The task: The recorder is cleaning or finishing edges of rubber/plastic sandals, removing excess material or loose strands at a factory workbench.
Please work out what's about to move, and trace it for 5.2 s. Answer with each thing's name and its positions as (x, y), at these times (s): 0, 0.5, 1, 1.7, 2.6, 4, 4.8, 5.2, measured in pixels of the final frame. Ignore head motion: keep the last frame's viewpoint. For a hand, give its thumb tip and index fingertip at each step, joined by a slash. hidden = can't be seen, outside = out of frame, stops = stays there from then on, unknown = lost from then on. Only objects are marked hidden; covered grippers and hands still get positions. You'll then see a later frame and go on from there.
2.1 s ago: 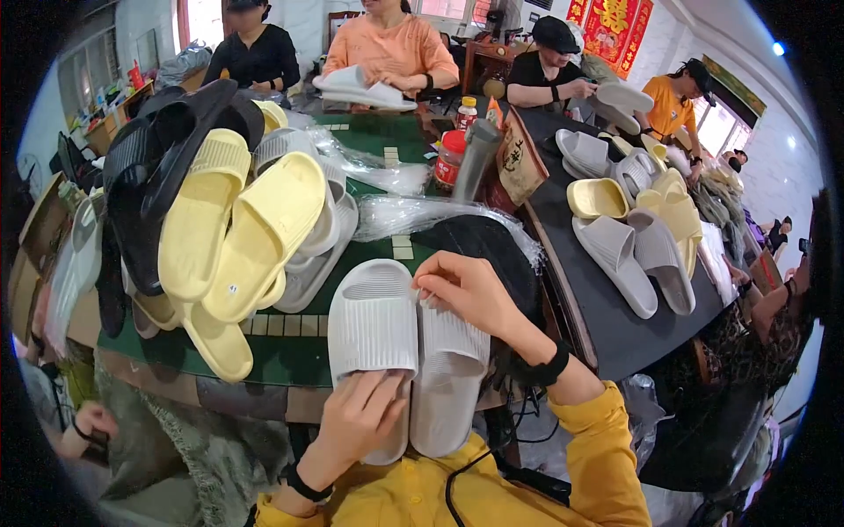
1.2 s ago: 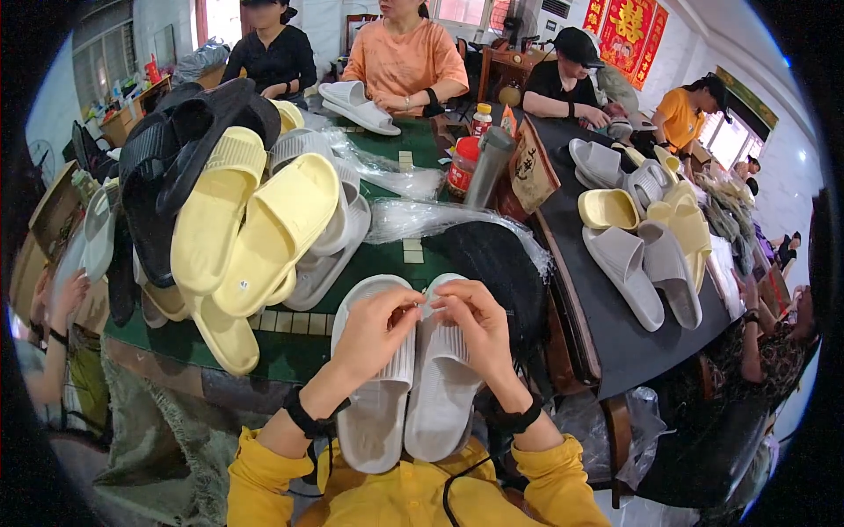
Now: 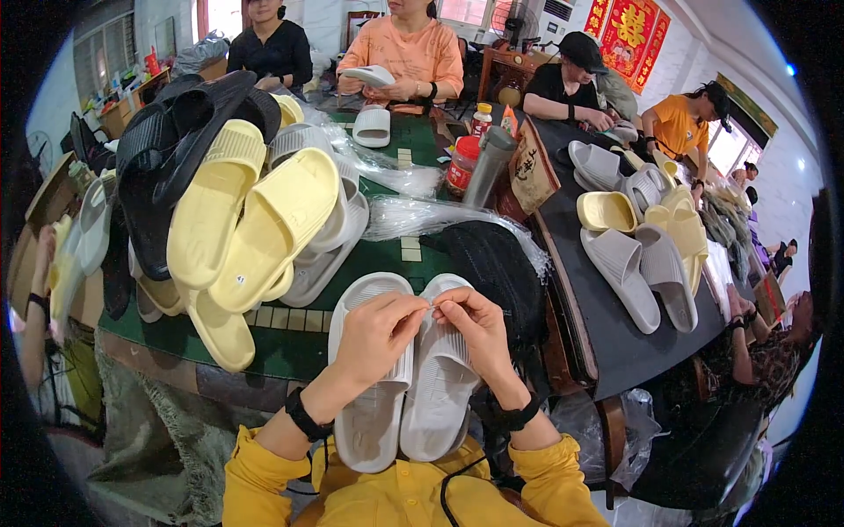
pair of light gray ribbed sandals: (405, 369) (405, 369) (405, 369) (405, 369) (405, 369) (383, 369) (433, 379) (462, 377)
left hand: (418, 313)/(424, 304) (419, 312)/(421, 306) (419, 318)/(419, 316) (420, 318)/(419, 315) (419, 310)/(420, 306) (369, 416)/(380, 396) (439, 442)/(439, 411) (449, 439)/(450, 421)
right hand: (446, 303)/(436, 301) (441, 304)/(438, 304) (431, 310)/(434, 308) (434, 310)/(435, 309) (433, 307)/(434, 305) (440, 296)/(435, 297) (501, 376)/(507, 369) (590, 403)/(589, 393)

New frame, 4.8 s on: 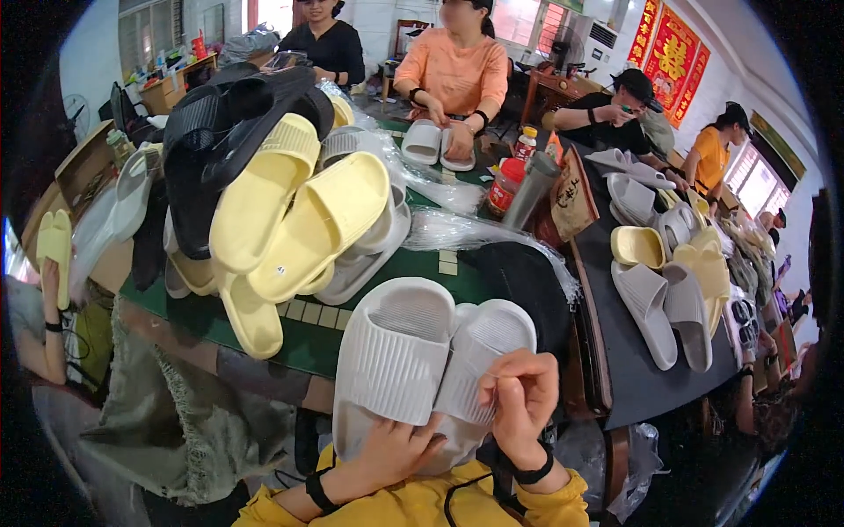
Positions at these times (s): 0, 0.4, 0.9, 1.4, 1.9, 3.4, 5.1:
pair of light gray ribbed sandals: (433, 379) (461, 378) (265, 286) (232, 278) (255, 256) (234, 214) (234, 214)
left hand: (439, 442)/(439, 411) (449, 439)/(450, 421) (273, 319)/(242, 296) (248, 268)/(231, 253) (265, 256)/(260, 239) (331, 255)/(329, 225) (269, 215)/(271, 213)
right hand: (501, 376)/(507, 369) (589, 403)/(588, 393) (591, 399)/(587, 397) (574, 399)/(570, 398) (544, 387)/(537, 363) (481, 268)/(473, 237) (495, 246)/(505, 193)

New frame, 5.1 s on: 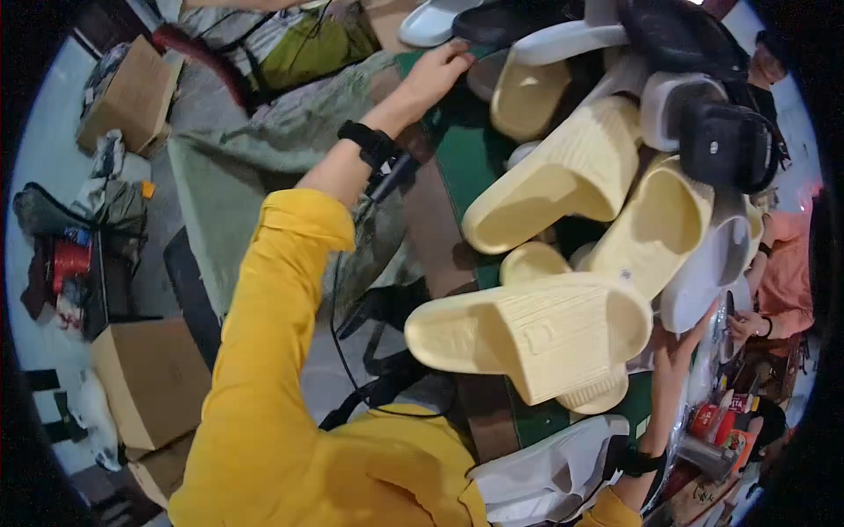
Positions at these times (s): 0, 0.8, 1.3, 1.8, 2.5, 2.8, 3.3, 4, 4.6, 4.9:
pair of black sandals: hidden (394, 308) hidden hidden hidden hidden hidden hidden hidden (271, 185)
yellow ribbed sandal with size sticker: (551, 283) (551, 283) (551, 283) (569, 307) (589, 335) (589, 359) (568, 350) (580, 376) (570, 369) (575, 377)
left hand: (462, 53)/(463, 50) (388, 312)/(387, 305) (394, 347)/(392, 341) (457, 381)/(460, 378) (544, 381)/(550, 379) (537, 366)/(541, 365) (490, 320)/(491, 320) (485, 166)/(479, 168) (348, 63)/(351, 72) (144, 134)/(175, 104)
right hand: (659, 329)/(710, 298) (664, 351)/(709, 317) (620, 450)/(639, 421) (470, 525)/(514, 502) (552, 407)/(613, 374) (549, 397)/(607, 365) (535, 386)/(605, 357) (598, 394)/(608, 370) (569, 391)/(592, 370) (576, 409)/(605, 382)

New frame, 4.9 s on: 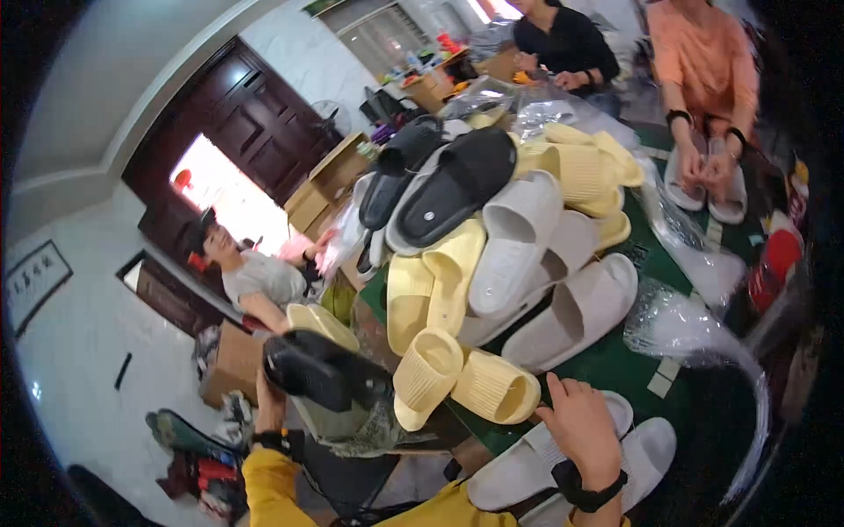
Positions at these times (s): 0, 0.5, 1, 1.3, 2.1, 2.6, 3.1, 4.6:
pair of black sandals: (327, 373) (340, 298) (379, 302) (370, 312) (307, 270) stops
left hand: (263, 361)/(273, 349) (287, 304)/(293, 312) (336, 289)/(336, 297) (337, 297)/(328, 292) (455, 441)/(466, 430) (522, 485)/(539, 469) (526, 476)/(541, 461) (440, 423)/(431, 404)
right hand: (539, 414)/(552, 380) (554, 418)/(565, 381) (553, 424)/(567, 389) (547, 425)/(560, 389) (528, 457)/(549, 413) (559, 511)/(586, 486) (560, 496)/(587, 475) (570, 492)/(585, 486)

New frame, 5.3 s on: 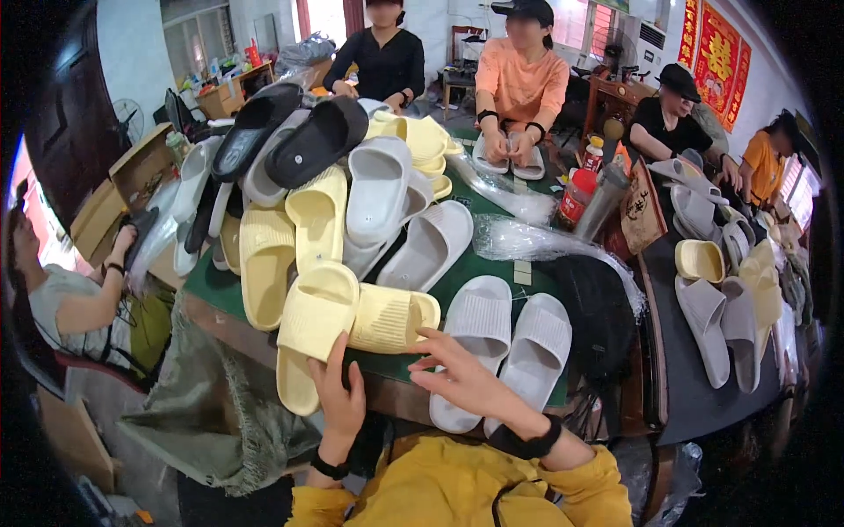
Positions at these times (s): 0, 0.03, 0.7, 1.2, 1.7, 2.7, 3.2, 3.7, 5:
yellow ribbed sandal: (315, 333) (315, 334) (314, 337) (369, 348) (367, 353) (367, 354) (432, 364) (446, 356) (445, 356)
yellow ribbed sandal with size sticker: (386, 320) (387, 320) (389, 352) (426, 371) (427, 377) (425, 377) (508, 366) (512, 366) (511, 378)
left hand: (351, 366)/(343, 335) (348, 366)/(342, 337) (325, 382)/(321, 357) (395, 391)/(389, 356) (377, 391)/(359, 349) (394, 383)/(379, 372) (459, 390)/(449, 374) (468, 389)/(463, 367) (471, 400)/(466, 365)
right hand: (415, 377)/(409, 345) (408, 368)/(404, 338) (427, 367)/(419, 360) (470, 374)/(461, 369) (478, 394)/(471, 379) (471, 408)/(486, 362) (525, 394)/(566, 322) (545, 368)/(563, 324) (516, 301)/(518, 295)

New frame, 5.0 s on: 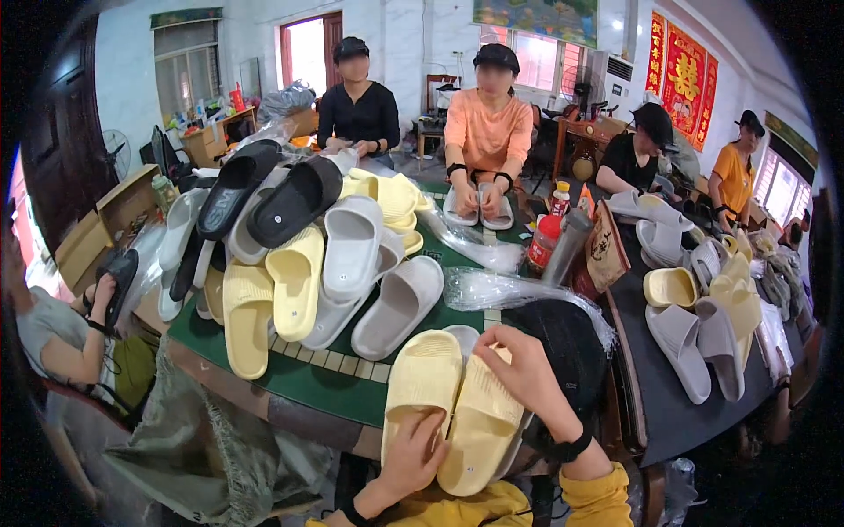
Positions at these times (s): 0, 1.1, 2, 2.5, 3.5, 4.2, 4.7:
left hand: (448, 442)/(440, 410) (463, 359)/(474, 328) (465, 361)/(466, 355) (463, 361)/(463, 357) (464, 365)/(465, 362) stops
right hand: (483, 349)/(485, 343) (496, 359)/(490, 359) (480, 361)/(484, 347) (482, 363)/(484, 360) (485, 363)/(487, 358) (477, 365)/(479, 362) (485, 363)/(485, 360)

